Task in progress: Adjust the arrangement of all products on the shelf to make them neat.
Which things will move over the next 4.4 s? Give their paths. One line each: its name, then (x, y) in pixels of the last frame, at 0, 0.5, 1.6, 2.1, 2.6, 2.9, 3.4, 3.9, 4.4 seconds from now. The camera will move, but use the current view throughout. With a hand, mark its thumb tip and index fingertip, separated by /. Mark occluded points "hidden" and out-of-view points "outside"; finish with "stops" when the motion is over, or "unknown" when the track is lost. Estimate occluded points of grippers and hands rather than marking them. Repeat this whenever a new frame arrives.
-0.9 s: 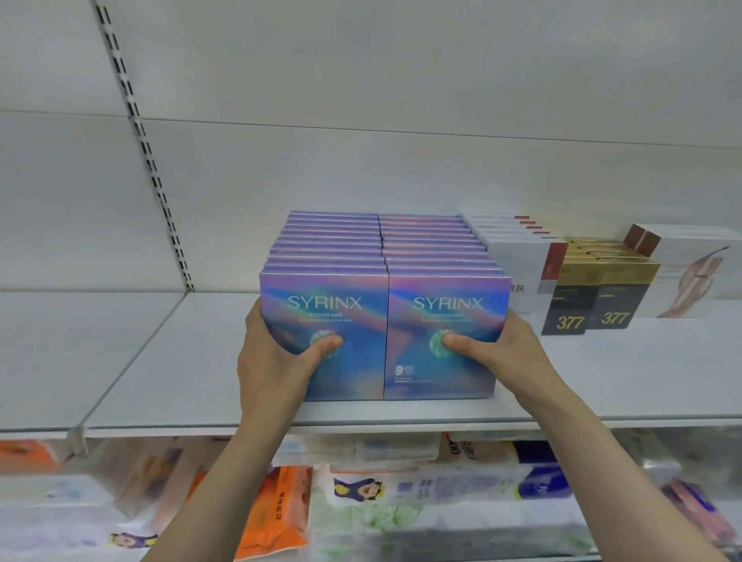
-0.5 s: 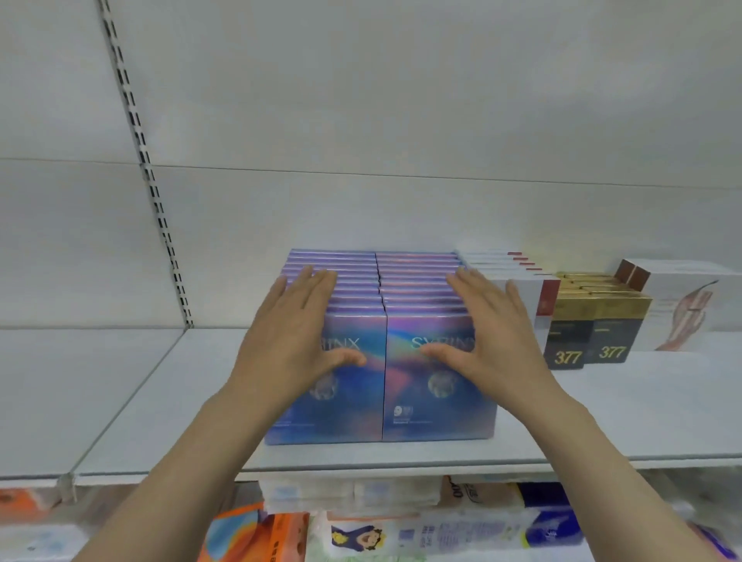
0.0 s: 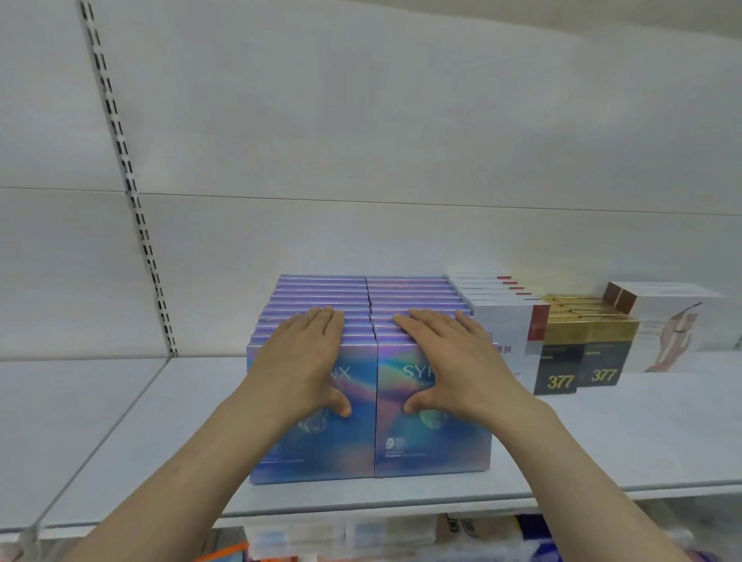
row of iridescent SYRINX boxes: (315, 392) (299, 387) stops
left hand: (356, 404)/(346, 304) (485, 318)/(456, 277) (497, 336)/(474, 272) (576, 329)/(557, 269) (565, 343)/(546, 316) (558, 339)/(544, 309) (562, 353)/(542, 308) (663, 313)/(639, 266) (646, 306)/(626, 281)
right hand: (397, 404)/(394, 306) (514, 306)/(524, 264) (505, 331)/(505, 272) (586, 307)/(582, 272) (589, 335)/(578, 300) (583, 339)/(573, 301) (585, 345)/(575, 299) (686, 295)/(697, 261) (686, 317)/(691, 283)

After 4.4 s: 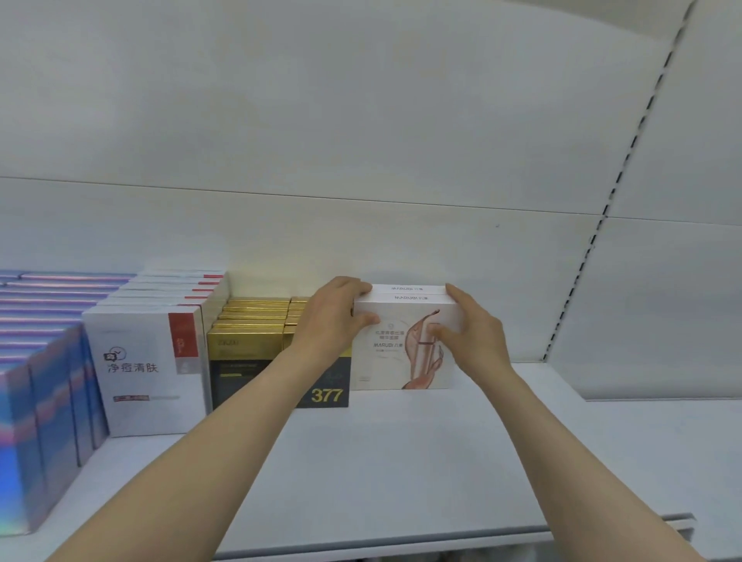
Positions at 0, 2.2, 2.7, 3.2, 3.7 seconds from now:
left hand: (375, 314)/(366, 283) (149, 264)/(177, 214) unknown
right hand: (432, 327)/(450, 286) (427, 324)/(476, 280) (93, 112)/(145, 45) (307, 309)/(316, 291) (321, 336)/(341, 314)

